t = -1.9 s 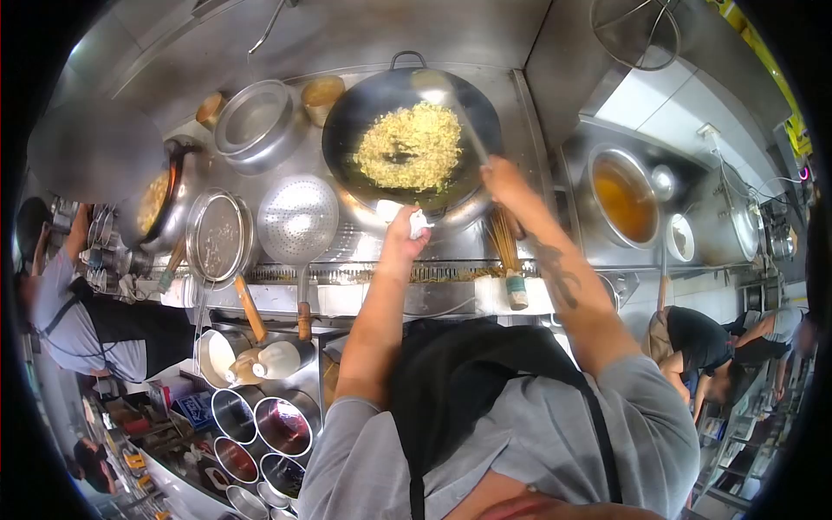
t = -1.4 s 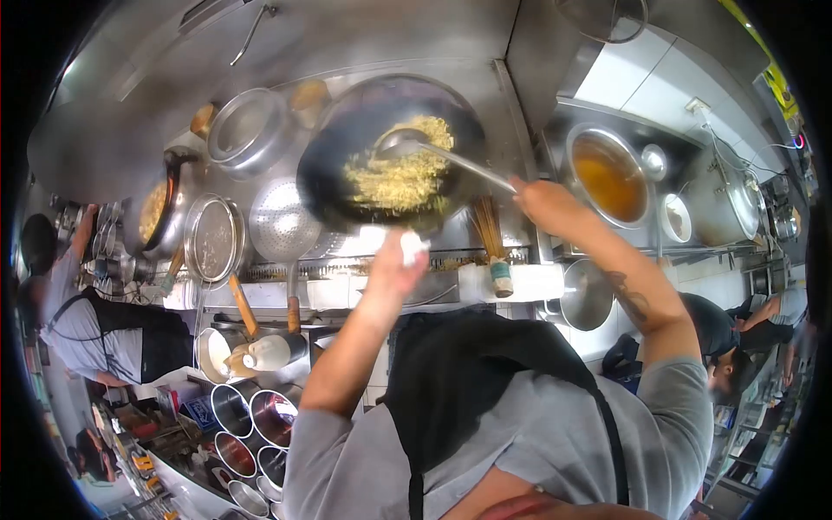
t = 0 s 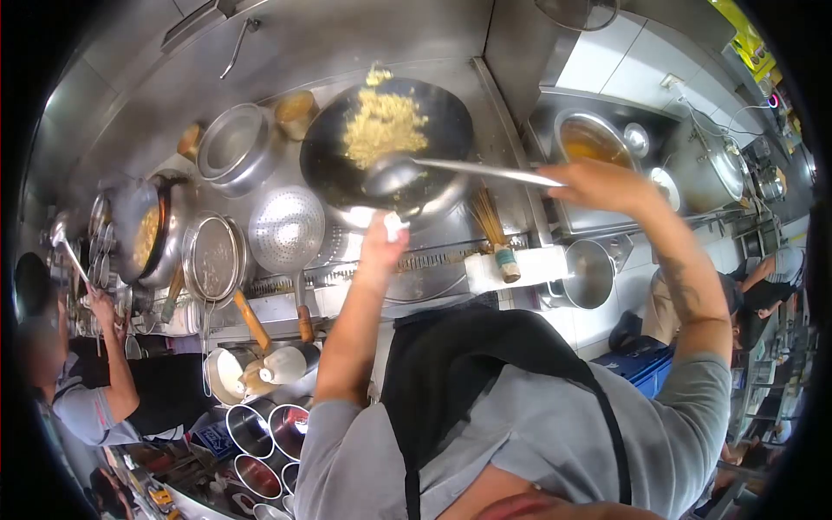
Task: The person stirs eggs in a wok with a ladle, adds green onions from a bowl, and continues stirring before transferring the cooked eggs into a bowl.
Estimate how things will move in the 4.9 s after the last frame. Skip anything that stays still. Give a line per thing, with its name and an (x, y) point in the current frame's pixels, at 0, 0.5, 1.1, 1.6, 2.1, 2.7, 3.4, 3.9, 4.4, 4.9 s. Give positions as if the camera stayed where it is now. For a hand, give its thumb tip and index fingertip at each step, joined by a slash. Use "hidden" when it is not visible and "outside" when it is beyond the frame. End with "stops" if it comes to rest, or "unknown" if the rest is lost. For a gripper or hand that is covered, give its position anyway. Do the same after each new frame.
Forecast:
black wok: (386, 147) (383, 137) (393, 159) (406, 159) (404, 178) (383, 136) (390, 160) (398, 151) (397, 173) (381, 138)
long metal ladle with wooden handle: (474, 169) (412, 158) (472, 198) (466, 162) (477, 144) (431, 160) (466, 181) (461, 162) (464, 152) (419, 169)
white cloth: (393, 225) (381, 208) (395, 234) (402, 245) (412, 285) (383, 208) (394, 238) (389, 226) (405, 279) (383, 208)
scrambled eggs: (383, 126) (378, 138) (397, 166) (407, 140) (391, 135) (376, 149) (392, 159) (400, 144) (382, 133) (371, 136)
left hand: (386, 212)/(390, 211) (388, 196)/(389, 196) (403, 220)/(405, 215) (402, 230)/(412, 231) (415, 265)/(424, 267) (390, 197)/(391, 198) (398, 219)/(403, 216) (413, 234)/(410, 227) (404, 256)/(413, 257) (392, 200)/(391, 201)
right hand: (556, 194)/(537, 172) (433, 185)/(438, 181) (542, 214)/(529, 197) (529, 193)/(524, 177) (534, 187)/(531, 169) (455, 186)/(455, 194) (544, 207)/(528, 182) (532, 192)/(523, 176) (525, 195)/(515, 168) (481, 273)/(437, 252)

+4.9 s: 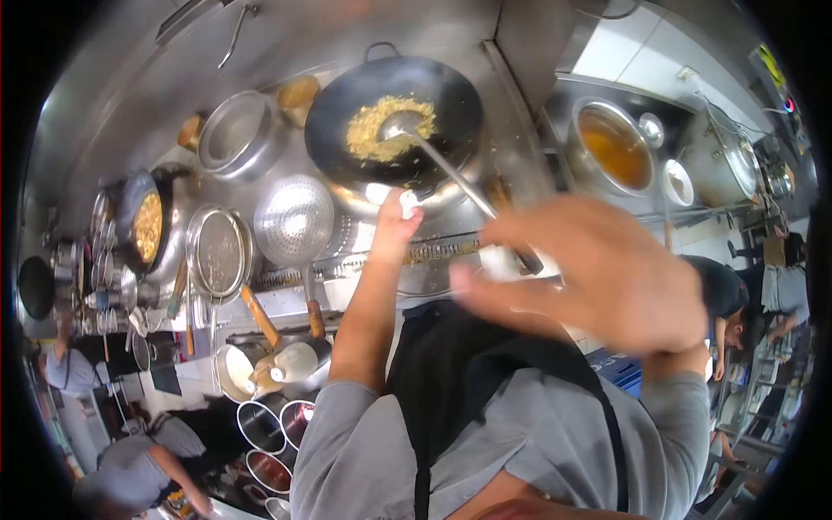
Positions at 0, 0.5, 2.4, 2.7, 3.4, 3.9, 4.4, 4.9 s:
black wok: (393, 125) (393, 123) (417, 133) (413, 136) (412, 146) (413, 148) (446, 185) (585, 228)
long metal ladle with wooden handle: (455, 177) (455, 177) (509, 164) (514, 160) (509, 159) (548, 155) (536, 285) (671, 375)
white cloth: (395, 199) (395, 198) (408, 218) (405, 219) (415, 247) (391, 240) (409, 284) (486, 334)
scrambled eggs: (387, 129) (387, 129) (423, 124) (418, 147) (407, 134) (411, 144) (453, 205) (652, 265)
left hand: (405, 190)/(404, 191) (406, 187)/(406, 186) (427, 225)/(429, 222) (418, 221)/(423, 220) (421, 235)/(427, 236) (404, 230)/(408, 231) (419, 274)/(423, 276) (496, 331)/(501, 328)
right hand: (522, 295)/(477, 277) (449, 228)/(435, 214) (564, 200)/(554, 178) (551, 186)/(548, 177) (555, 189)/(548, 169) (540, 193)/(543, 172) (528, 258)/(514, 264) (617, 375)/(610, 353)

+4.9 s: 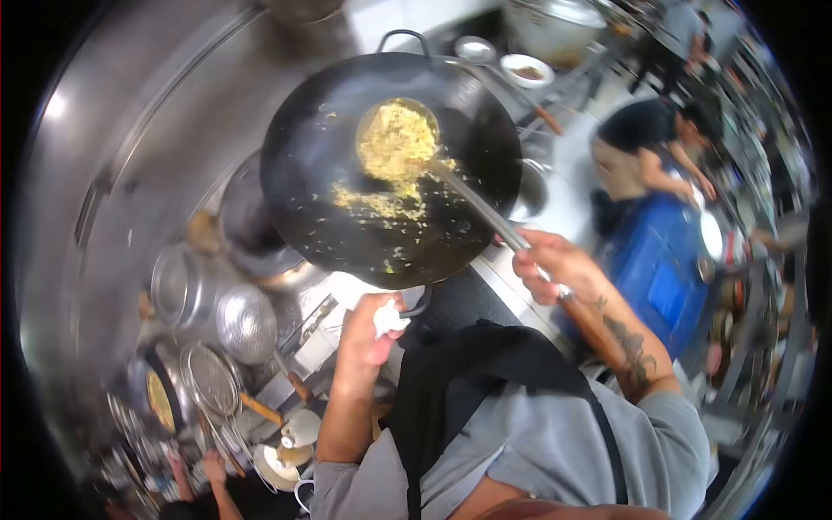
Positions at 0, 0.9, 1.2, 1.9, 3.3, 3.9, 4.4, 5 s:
black wok: (391, 169) (402, 173) (404, 235) (431, 268) (380, 212) (383, 200) (370, 208) (390, 195)
long metal ladle with wooden handle: (478, 205) (341, 325) (312, 473) outside (426, 378) (392, 304) (353, 302) (361, 386)
white cloth: (376, 307) (292, 230) (290, 232) (287, 260) (283, 259) (327, 233) (294, 285) (283, 296)
scrambled eggs: (397, 146) (445, 172) (577, 316) (616, 495) stops
left hand: (380, 298)/(388, 294) (297, 228)/(299, 238) (302, 236)/(299, 245) (300, 260)/(297, 269) (298, 261)/(295, 267) (332, 233)/(332, 236) (298, 293)/(303, 294) (292, 301)/(300, 300)
right hand: (519, 258)/(498, 245) (331, 358)/(336, 331) (293, 509)/(296, 478) outside (355, 423)/(386, 424) (334, 391)/(376, 379) (336, 334)/(346, 329) (343, 407)/(347, 404)

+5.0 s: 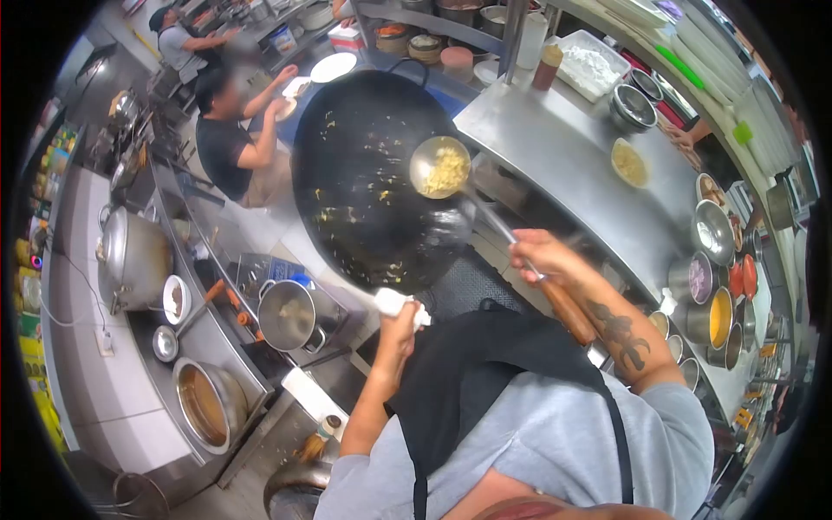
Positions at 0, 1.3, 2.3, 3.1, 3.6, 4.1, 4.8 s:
black wok: (382, 182) (523, 167) (552, 133) (484, 119) (568, 116) (593, 99) (599, 98)
long metal ladle with wooden handle: (501, 227) (660, 220) (648, 119) (615, 110) (625, 140) (651, 150) (643, 150)
white cloth: (406, 308) (479, 262) (500, 192) (447, 202) (523, 177) (545, 148) (545, 146)
left hand: (413, 299)/(415, 295) (486, 254)/(491, 253) (509, 187)/(513, 188) (456, 198)/(461, 197) (533, 177)/(534, 179) (554, 145)/(556, 148) (554, 145)/(555, 149)
right hand: (512, 246)/(510, 246) (656, 245)/(663, 230) (651, 139)/(650, 141) (621, 123)/(616, 122) (629, 172)/(629, 153) (668, 194)/(666, 173) (657, 186)/(661, 173)

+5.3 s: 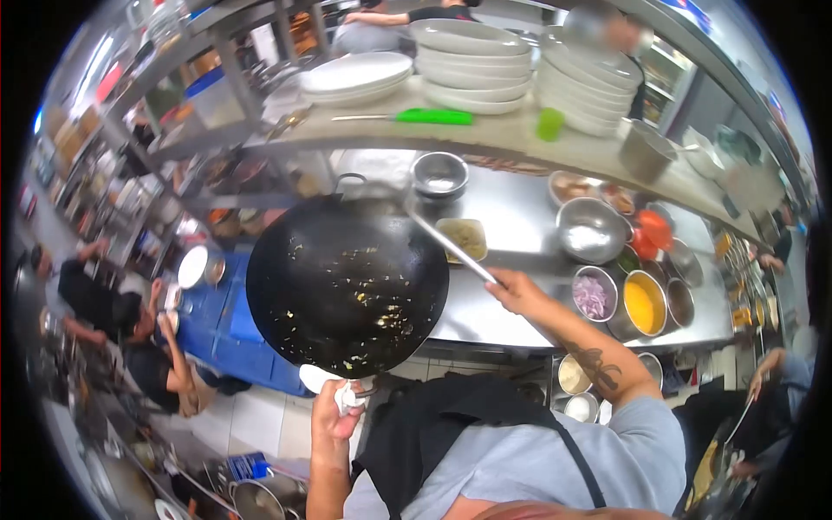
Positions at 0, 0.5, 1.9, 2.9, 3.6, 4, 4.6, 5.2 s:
black wok: (347, 286) (303, 342) (342, 289) (339, 280) (345, 273) (344, 257) (349, 261) (348, 271)
long metal ladle with wooden handle: (455, 250) (413, 223) (383, 287) (457, 283) (408, 264) (445, 252) (456, 285) (418, 269)
white cloth: (334, 387) (321, 443) (335, 396) (336, 382) (338, 375) (339, 355) (338, 361) (336, 367)
left hand: (339, 383)/(345, 380) (322, 433)/(330, 433) (338, 387)/(342, 387) (342, 374)/(347, 370) (345, 365)/(352, 363) (347, 347)/(351, 346) (345, 354)/(351, 349) (343, 360)/(349, 359)
right hand: (486, 287)/(482, 275) (428, 238)/(424, 229) (428, 313)/(416, 290) (510, 298)/(496, 283) (459, 291)/(449, 271) (497, 277)/(488, 262) (510, 302)/(499, 287) (466, 291)/(455, 273)

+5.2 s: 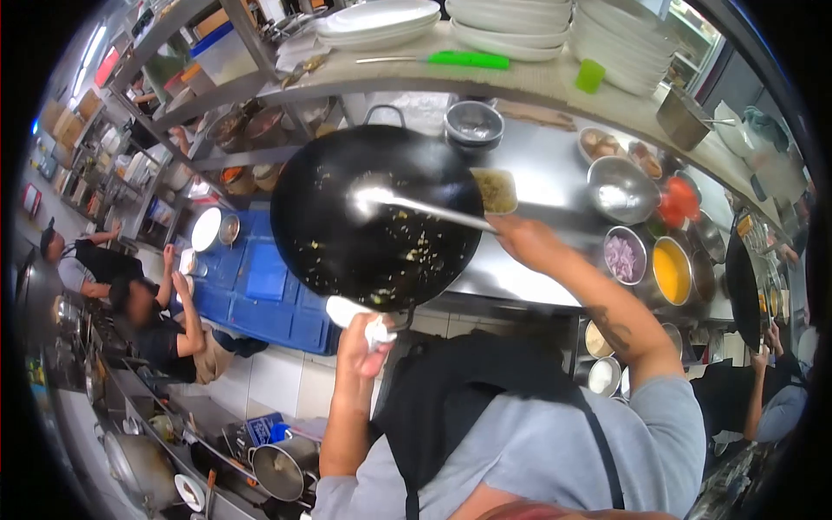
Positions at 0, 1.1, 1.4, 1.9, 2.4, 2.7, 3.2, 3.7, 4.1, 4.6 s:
black wok: (377, 217) (373, 214) (367, 220) (366, 226) (369, 204) (374, 187) (380, 172) (383, 170) (385, 169) (394, 176)
long metal ladle with wooden handle: (452, 216) (454, 222) (460, 226) (455, 223) (481, 251) (456, 187) (472, 177) (509, 192) (521, 194) (556, 187)
white cloth: (364, 321) (361, 324) (360, 329) (358, 332) (361, 303) (366, 284) (378, 264) (384, 260) (388, 255) (395, 267)
left hand: (371, 313)/(378, 312) (367, 314)/(373, 311) (364, 320)/(370, 314) (364, 323)/(371, 320) (367, 294)/(372, 294) (373, 273)/(378, 274) (383, 253)/(386, 255) (389, 248)/(392, 248) (395, 244)/(396, 244) (399, 254)/(401, 255)
right hand: (502, 240)/(492, 221) (501, 250)/(492, 231) (510, 257)/(502, 237) (503, 252)/(495, 230) (537, 271)/(524, 253) (513, 221)/(501, 203) (536, 212)/(523, 192) (564, 219)/(549, 198) (577, 224)/(561, 201) (609, 229)/(595, 198)

